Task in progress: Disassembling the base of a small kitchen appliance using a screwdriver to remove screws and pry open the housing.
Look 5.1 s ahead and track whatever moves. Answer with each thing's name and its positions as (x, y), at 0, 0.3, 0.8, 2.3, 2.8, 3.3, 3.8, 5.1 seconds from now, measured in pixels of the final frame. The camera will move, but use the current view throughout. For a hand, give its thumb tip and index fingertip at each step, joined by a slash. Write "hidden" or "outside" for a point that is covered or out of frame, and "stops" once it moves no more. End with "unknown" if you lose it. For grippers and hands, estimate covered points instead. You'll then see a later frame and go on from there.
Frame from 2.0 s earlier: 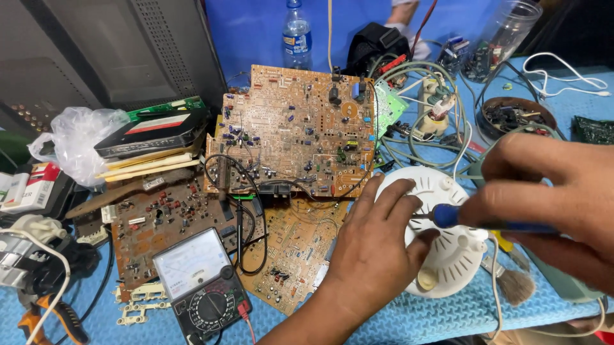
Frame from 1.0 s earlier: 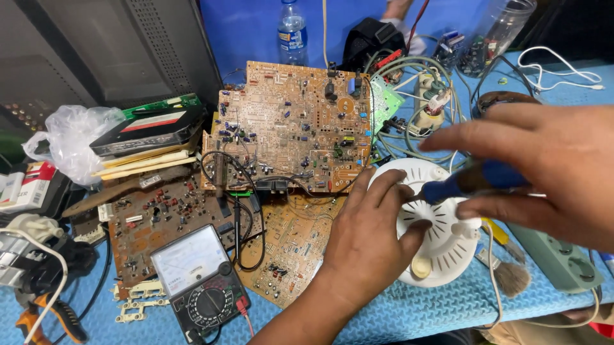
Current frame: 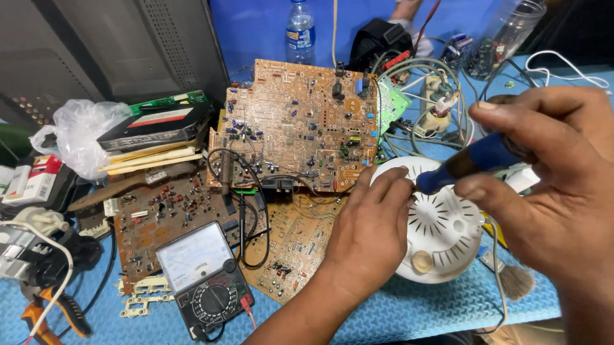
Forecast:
blue-handled screwdriver: (446, 174) (448, 172) (446, 167) (444, 177) (444, 177) (437, 179) (435, 178) (427, 170)
left hand: (407, 201)/(411, 188) (420, 211)/(404, 175) (420, 213)/(402, 173) (419, 214)/(403, 175) (420, 213)/(405, 177) (417, 210)/(402, 174) (417, 210)/(403, 174) (412, 207)/(399, 173)
right hand: (461, 186)/(485, 110) (487, 156)/(533, 110) (466, 157)/(487, 116) (461, 170)/(468, 151) (452, 177)/(451, 145) (453, 183)/(438, 146) (454, 181)/(448, 149) (441, 174)/(419, 135)

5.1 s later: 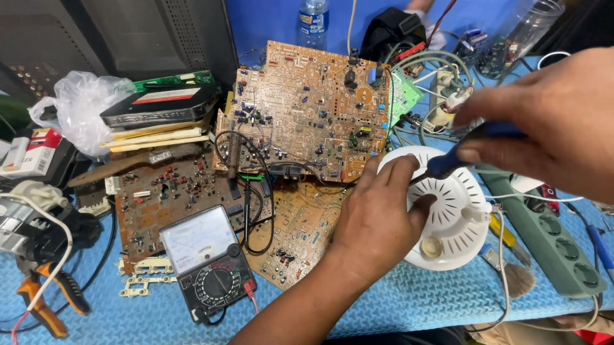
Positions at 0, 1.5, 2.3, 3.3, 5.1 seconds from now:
right hand: (462, 167)/(441, 126) (474, 167)/(449, 128) (461, 164)/(445, 125) (461, 166)/(440, 119) unknown

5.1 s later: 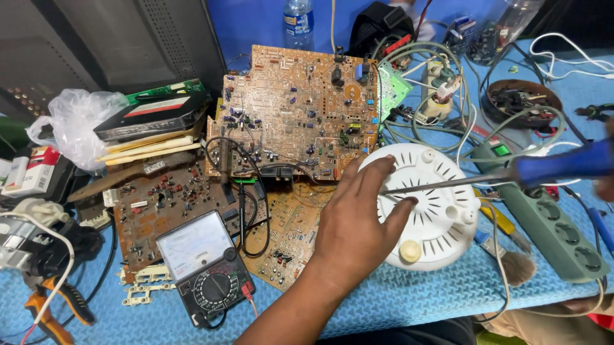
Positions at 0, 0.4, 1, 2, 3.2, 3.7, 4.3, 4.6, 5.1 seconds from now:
blue-handled screwdriver: hidden (537, 172) (446, 188) hidden (479, 189) stops
white and yellow blender body with motor: (417, 211) (403, 235) (402, 238) (414, 212) (404, 233) (402, 225) (405, 199) (401, 205) (411, 211)
white round vented base cover: (419, 206) (403, 233) (403, 237) (399, 265) hidden hidden (425, 260) (425, 259) (471, 227)
left hand: (409, 202)/(391, 163) (398, 241)/(373, 212) (392, 246)/(343, 189) (374, 239)/(358, 175) (377, 292)/(354, 193) (400, 280)/(360, 176) (372, 208)/(354, 175) (369, 211)/(346, 175) (388, 237)/(352, 209)

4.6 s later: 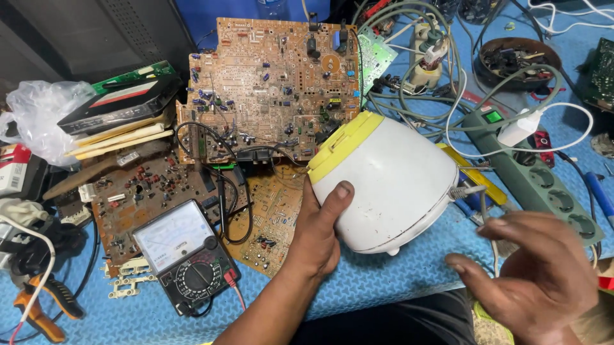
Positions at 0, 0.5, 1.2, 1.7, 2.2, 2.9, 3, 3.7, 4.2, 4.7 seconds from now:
white and yellow blender body with motor: (382, 180) (394, 186) (378, 193) (385, 195) (388, 192) (373, 190) (368, 195) (358, 212) stops
white round vented base cover: (408, 236) (456, 199) (426, 189) (424, 188) (428, 188) (438, 184) (435, 186) (431, 208) (435, 211) (432, 189)
left hand: (345, 189)/(326, 153) (368, 215)/(335, 188) (423, 247)/(391, 129) (434, 229)/(401, 131) (429, 229)/(401, 133) (386, 226)/(360, 131) (378, 240)/(354, 142) (357, 284)/(338, 171) (344, 285)/(335, 174) (334, 279)/(334, 178)
right hand: (443, 253)/(492, 214) (398, 264)/(466, 167) (424, 243)/(431, 181) (429, 245)/(430, 184) (435, 241)/(435, 180) (462, 214)/(465, 164) (456, 223)/(460, 169) (458, 273)/(463, 182) (433, 307)/(431, 198) (454, 223)/(460, 177)

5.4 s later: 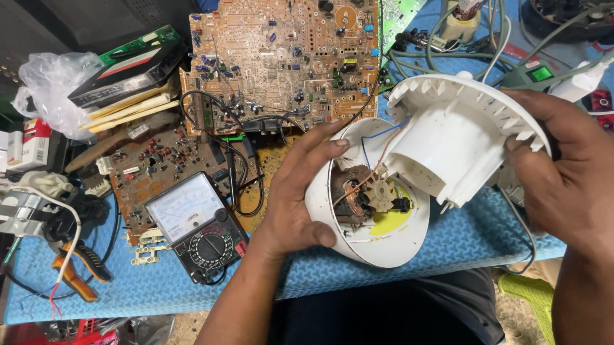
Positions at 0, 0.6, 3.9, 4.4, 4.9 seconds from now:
white and yellow blender body with motor: (365, 194) (368, 195) (330, 155) stops
white round vented base cover: (462, 132) (473, 127) hidden (455, 119) (461, 124)
left hand: (331, 247)/(344, 146) (337, 184)/(349, 126) (287, 100)/(305, 91) (299, 91)/(319, 84) (305, 89)/(325, 82)
right hand: (517, 138)/(505, 95) (524, 111)/(516, 74) unknown

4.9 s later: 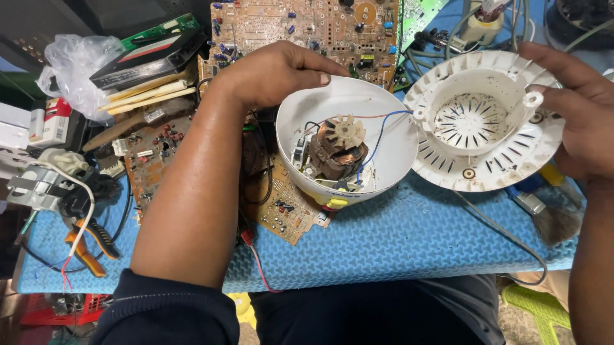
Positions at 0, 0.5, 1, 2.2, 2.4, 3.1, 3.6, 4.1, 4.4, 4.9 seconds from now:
white and yellow blender body with motor: (345, 146) (356, 146) (357, 147) (353, 161) (348, 154) (340, 150) (333, 149) (333, 149) (337, 150) (337, 145)
white round vented base cover: (482, 120) (483, 139) (470, 139) (470, 139) (470, 139) (469, 120) (490, 84) (491, 88) (493, 84) (507, 85)
left hand: (324, 81)/(343, 76) (342, 80)/(362, 78) (343, 81)/(364, 78) (350, 228)/(321, 140) (338, 224)/(306, 132) (328, 211)/(282, 110) (320, 199)/(267, 104) (315, 201)/(273, 105) (336, 170)/(292, 94) (377, 198)/(349, 184)
right hand: (529, 89)/(523, 50) (519, 115)/(530, 81) unknown

